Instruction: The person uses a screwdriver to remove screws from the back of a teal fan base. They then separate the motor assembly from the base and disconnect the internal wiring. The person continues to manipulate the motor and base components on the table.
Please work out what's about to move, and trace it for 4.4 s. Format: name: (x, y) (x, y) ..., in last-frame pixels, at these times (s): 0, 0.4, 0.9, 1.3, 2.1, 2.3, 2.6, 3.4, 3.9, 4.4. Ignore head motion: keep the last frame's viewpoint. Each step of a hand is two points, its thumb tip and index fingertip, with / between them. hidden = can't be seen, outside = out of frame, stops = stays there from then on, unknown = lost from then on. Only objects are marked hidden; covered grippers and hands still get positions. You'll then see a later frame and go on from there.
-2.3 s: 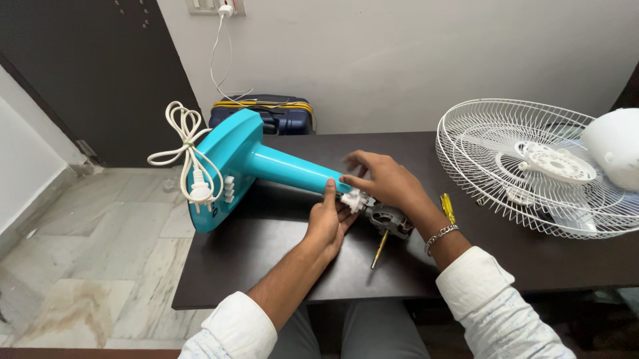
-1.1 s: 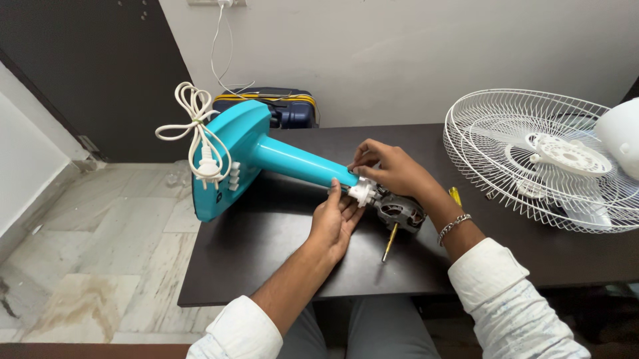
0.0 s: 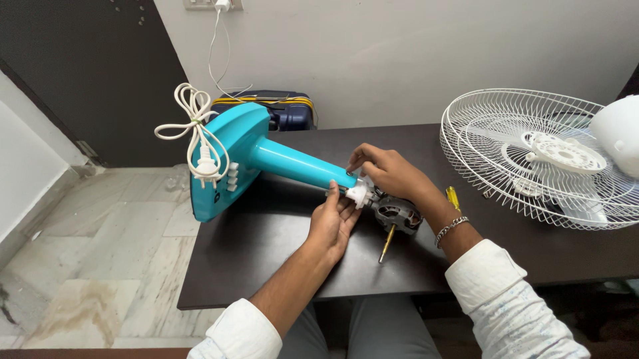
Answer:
teal fan base with attached motor and cord: (277, 159) (277, 158) (277, 158) (280, 156) (280, 155) (281, 156) (280, 156) (275, 160) (276, 154) (280, 108)
left hand: (330, 184)/(350, 187) (330, 184)/(351, 186) (330, 182)/(349, 186) (331, 179)/(349, 184) (330, 180)/(349, 185) (331, 180)/(349, 186) (331, 180)/(349, 185) (335, 175)/(350, 184) (343, 170)/(351, 178) (358, 141)/(363, 144)
right hand: (369, 165)/(355, 160) (370, 161)/(358, 156) (370, 164)/(355, 158) (370, 163)/(357, 158) (370, 164)/(361, 157) (368, 165)/(355, 155) (369, 164)/(363, 157) (405, 190)/(419, 174) (397, 206)/(406, 192) (404, 210)/(431, 157)

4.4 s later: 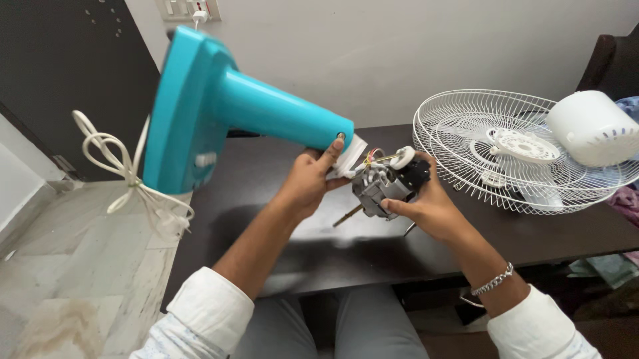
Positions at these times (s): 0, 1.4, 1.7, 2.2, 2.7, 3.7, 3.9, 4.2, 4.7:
teal fan base with attached motor and cord: (262, 110) (251, 163) (254, 172) (258, 180) (259, 180) stops
yellow-handled screwdriver: (412, 225) (412, 225) (412, 225) (412, 225) (412, 225) (412, 225) (426, 214) (441, 187) (429, 191)
left hand: (337, 139)/(343, 142) (280, 166)/(328, 138) (293, 169)/(315, 174) (308, 183)/(313, 183) (305, 186)/(308, 186) (299, 187)/(308, 189) (307, 188)/(320, 193) (315, 187)/(323, 191) (318, 186)/(323, 185)
right hand: (384, 203)/(407, 152) (391, 215)/(428, 181) (398, 218)/(419, 201) (409, 215)/(387, 225) (400, 220)/(376, 226) (437, 212)/(423, 189) (439, 219)/(428, 201) (443, 198)/(443, 189) (390, 204)/(416, 191)

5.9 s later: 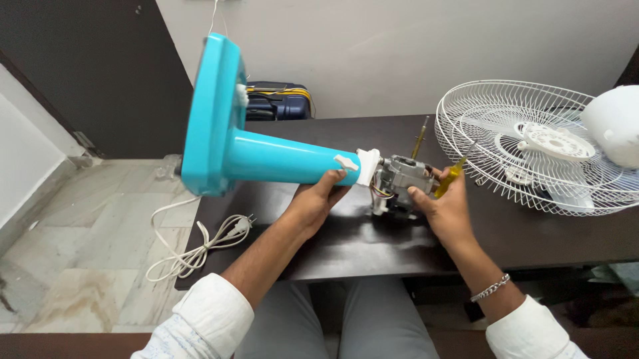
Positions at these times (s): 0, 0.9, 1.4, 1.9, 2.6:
yellow-handled screwdriver: (452, 174) (400, 149) (386, 135) (364, 141) (349, 139)
left hand: (343, 171)/(345, 169) (339, 180)/(341, 177) (336, 183)/(341, 182) stops
right hand: (410, 189)/(437, 173) (418, 159)/(407, 141) (393, 141)/(394, 139) (364, 150)/(377, 126) (361, 139)/(354, 108)

